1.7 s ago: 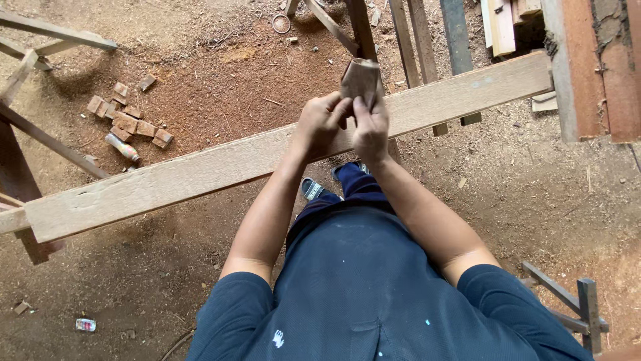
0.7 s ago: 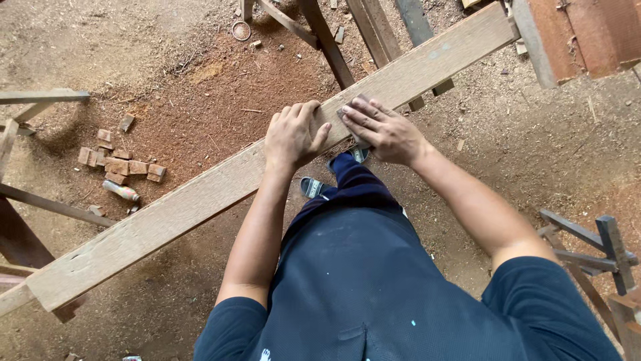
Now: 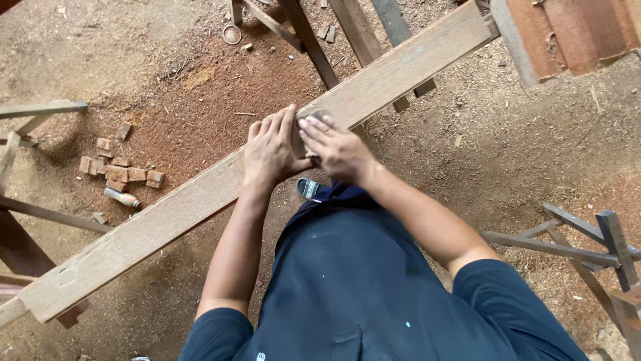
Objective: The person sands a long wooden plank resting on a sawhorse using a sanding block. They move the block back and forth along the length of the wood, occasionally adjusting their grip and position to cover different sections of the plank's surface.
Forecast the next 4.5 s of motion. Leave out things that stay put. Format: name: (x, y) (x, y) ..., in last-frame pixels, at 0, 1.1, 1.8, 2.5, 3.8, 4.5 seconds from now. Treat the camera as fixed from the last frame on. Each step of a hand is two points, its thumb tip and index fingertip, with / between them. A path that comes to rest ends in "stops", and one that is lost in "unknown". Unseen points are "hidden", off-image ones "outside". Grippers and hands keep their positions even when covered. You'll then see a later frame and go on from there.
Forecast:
folded gray-brown sandpaper pad: (314, 127) (444, 52) (426, 51) (405, 64) (362, 93) (442, 42)
left hand: (322, 163)/(289, 103) (331, 147)/(302, 99) stops
right hand: (341, 118)/(331, 123) (416, 62)/(421, 47) (436, 51)/(421, 43) (408, 67)/(411, 58) (373, 103)/(363, 91) (437, 54)/(427, 53)

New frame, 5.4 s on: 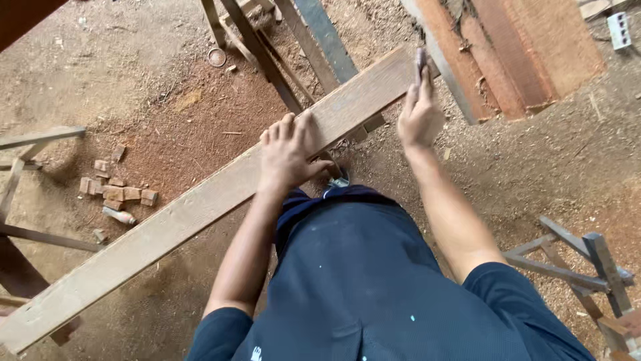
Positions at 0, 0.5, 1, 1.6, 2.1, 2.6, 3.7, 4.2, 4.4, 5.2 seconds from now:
folded gray-brown sandpaper pad: (420, 68) (329, 124) (332, 121) (321, 137) (371, 67) (319, 121) (291, 132) (251, 166) (323, 94) (230, 171)
left hand: (323, 170)/(296, 112) (321, 162)/(293, 112) (324, 160)/(291, 112) (324, 157)/(290, 110) (323, 160)/(293, 109) (321, 159)/(289, 110) (276, 135)/(252, 112) (218, 175)/(197, 170) (220, 181)/(201, 176) (196, 181)/(194, 170)
right hand: (400, 90)/(393, 80) (383, 90)/(378, 84) (371, 106)/(361, 90) (357, 117)/(362, 98) (371, 87)/(357, 72) (337, 122)/(333, 114) (315, 129)/(311, 128) (270, 176)/(257, 172) (327, 102)/(318, 107) (236, 185)/(236, 168)

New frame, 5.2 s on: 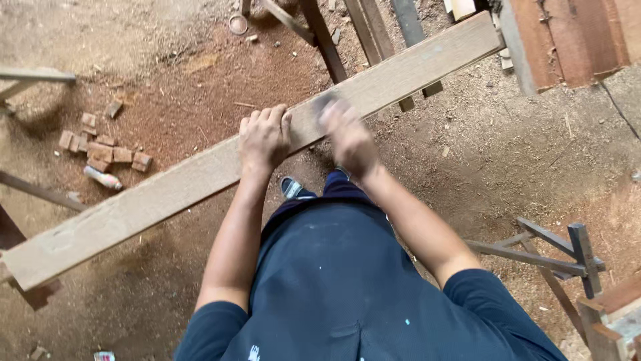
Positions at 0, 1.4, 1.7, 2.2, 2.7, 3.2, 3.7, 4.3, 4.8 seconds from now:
folded gray-brown sandpaper pad: (330, 109) (264, 150) (294, 106) (257, 156) (291, 115) (344, 85) (320, 85) (236, 165) (230, 181)
left hand: (289, 116)/(281, 107) (244, 131)/(244, 126) (239, 129)/(241, 120) (223, 142)/(232, 118) (249, 157)/(234, 115) (231, 153)/(214, 114) (216, 140)/(212, 118) (185, 146)/(199, 129) (222, 189)/(188, 155)
right hand: (336, 123)/(335, 108) (285, 153)/(277, 152) (293, 118)/(291, 113) (278, 155)/(270, 155) (293, 121)/(290, 119) (340, 90)/(336, 97) (308, 101)/(304, 107) (270, 148)/(262, 149) (249, 196)/(237, 189)

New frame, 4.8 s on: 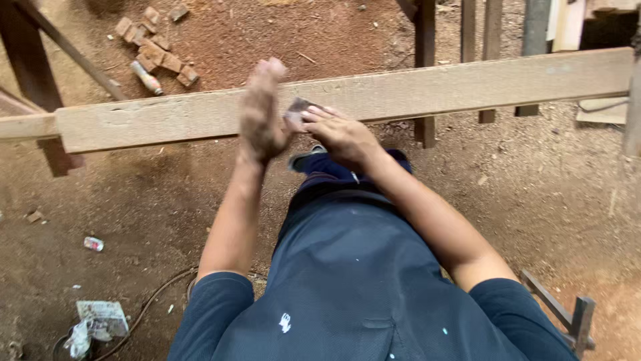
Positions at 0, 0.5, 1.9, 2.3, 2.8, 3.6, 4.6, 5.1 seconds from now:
folded gray-brown sandpaper pad: (301, 115) (320, 110) (270, 86) (249, 85) (277, 77) (259, 79) (171, 110) (140, 115)
left hand: (301, 118)/(280, 68) (330, 120)/(321, 93) (272, 76)/(278, 63) (254, 68)/(267, 64) (320, 67)/(318, 72) (286, 59)/(293, 59) (182, 100)/(196, 95) (144, 104)/(147, 99)
right hand: (313, 139)/(304, 126) (392, 75)/(406, 46) (381, 80)/(385, 39) (382, 95)/(383, 36) (381, 93)/(383, 34) (381, 95)/(383, 32) (313, 121)/(307, 48) (329, 119)/(323, 49)

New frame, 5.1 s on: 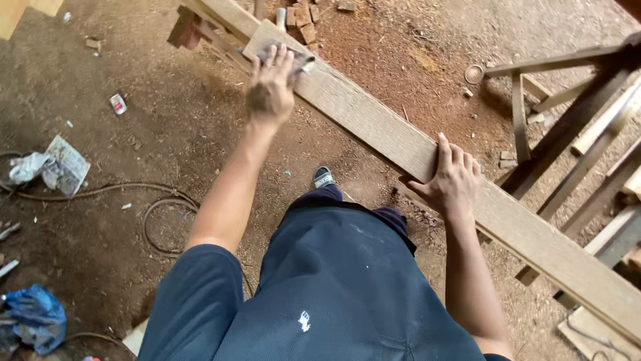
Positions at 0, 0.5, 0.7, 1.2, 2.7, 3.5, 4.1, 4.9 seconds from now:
folded gray-brown sandpaper pad: (287, 61) (293, 60) (364, 124) (373, 127) (341, 63) (429, 132) (356, 75) (414, 140)
left hand: (301, 59)/(301, 55) (300, 70)/(311, 64) (364, 129)/(371, 122) (366, 120)/(385, 128) (368, 81)/(390, 83) (416, 130)/(438, 138) (371, 78)/(371, 82) (393, 128)/(409, 122)
right hand: (402, 185)/(446, 137) (413, 191)/(453, 137) (413, 187)/(453, 135) (410, 191)/(453, 149) (432, 194)/(464, 143) (431, 183)/(463, 135) stops

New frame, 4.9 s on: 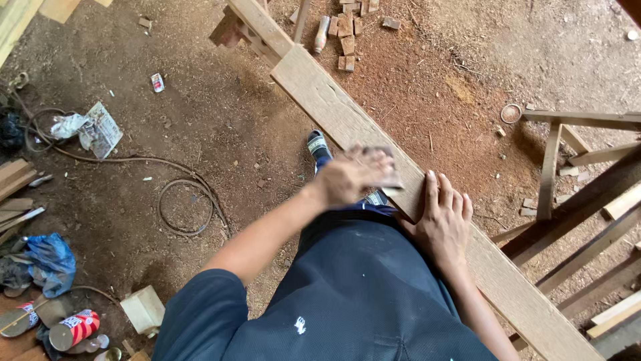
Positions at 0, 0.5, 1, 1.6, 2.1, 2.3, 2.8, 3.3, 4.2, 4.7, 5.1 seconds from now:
folded gray-brown sandpaper pad: (380, 168) (372, 143) (350, 130) (329, 85) (382, 161) (296, 80) (365, 122) (405, 180) (372, 153) (386, 161) (399, 177)
left hand: (359, 152)/(378, 149) (365, 137)/(379, 133) (348, 129)/(362, 129) (329, 97)/(345, 90) (378, 165)/(394, 158) (306, 89)/(318, 80) (362, 119)/(366, 107) (392, 185)/(412, 179) (368, 161)/(391, 161) (375, 154)/(402, 164) (388, 170)/(410, 181)

